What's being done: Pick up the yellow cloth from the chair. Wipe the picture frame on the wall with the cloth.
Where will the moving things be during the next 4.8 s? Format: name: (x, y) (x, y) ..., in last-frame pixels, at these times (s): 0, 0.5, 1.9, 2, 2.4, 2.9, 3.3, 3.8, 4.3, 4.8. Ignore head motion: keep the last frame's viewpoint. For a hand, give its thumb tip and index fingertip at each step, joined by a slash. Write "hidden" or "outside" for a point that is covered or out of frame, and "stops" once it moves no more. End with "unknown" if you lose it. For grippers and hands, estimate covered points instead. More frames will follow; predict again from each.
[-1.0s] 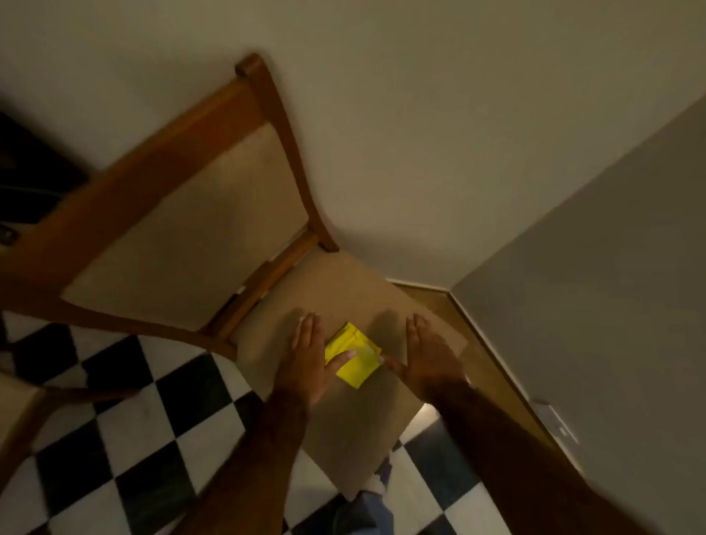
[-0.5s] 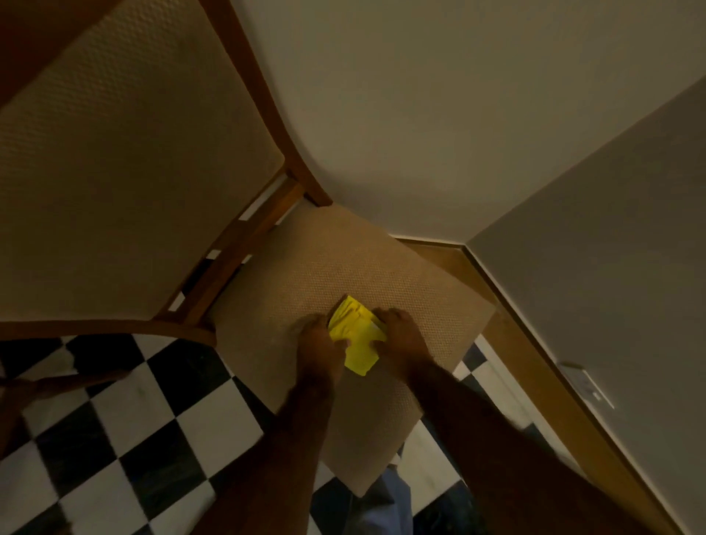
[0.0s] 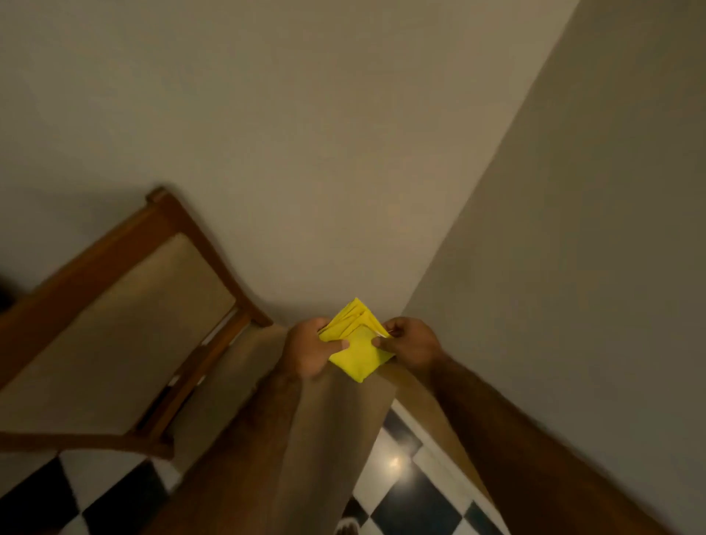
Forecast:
folded yellow cloth: (357, 340) outside hidden hidden hidden hidden hidden hidden hidden hidden
left hand: (348, 346)/(341, 338) (673, 145)/(638, 127) unknown
right hand: (373, 345)/(378, 339) outside unknown

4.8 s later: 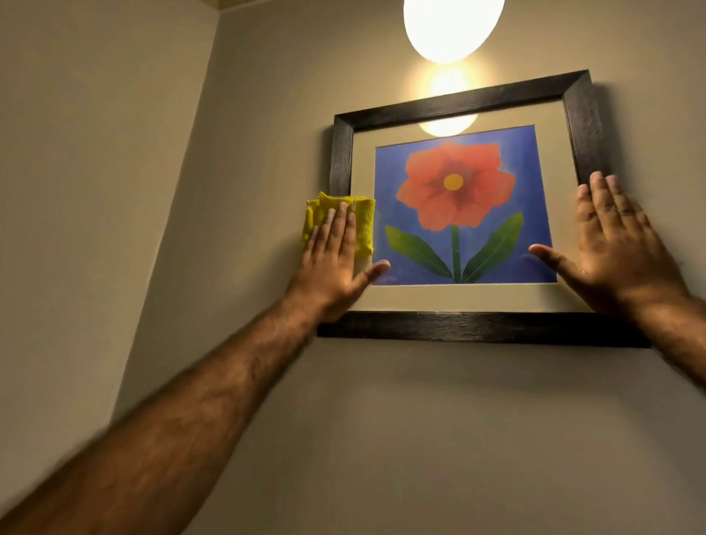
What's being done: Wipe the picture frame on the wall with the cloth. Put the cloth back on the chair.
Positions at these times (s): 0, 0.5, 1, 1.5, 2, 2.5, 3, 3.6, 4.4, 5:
folded yellow cloth: (340, 228) (341, 196) (338, 249) (337, 172) (329, 287) (336, 186) (338, 230) (330, 231) (284, 258) outside
left hand: (382, 263)/(346, 214) (386, 229)/(346, 186) (375, 281)/(345, 233) (374, 196)/(342, 163) (365, 329)/(338, 273) (376, 210)/(342, 175) (347, 231)/(343, 217) (339, 228)/(316, 222) (285, 250)/(262, 236) outside
right hand: (539, 245)/(594, 185) (537, 247)/(592, 186) (537, 244)/(592, 184) (536, 247)/(591, 185) (538, 244)/(593, 184) (538, 245)/(593, 183) (538, 245)/(592, 185) (536, 245)/(592, 185) (293, 254)/(311, 265) outside

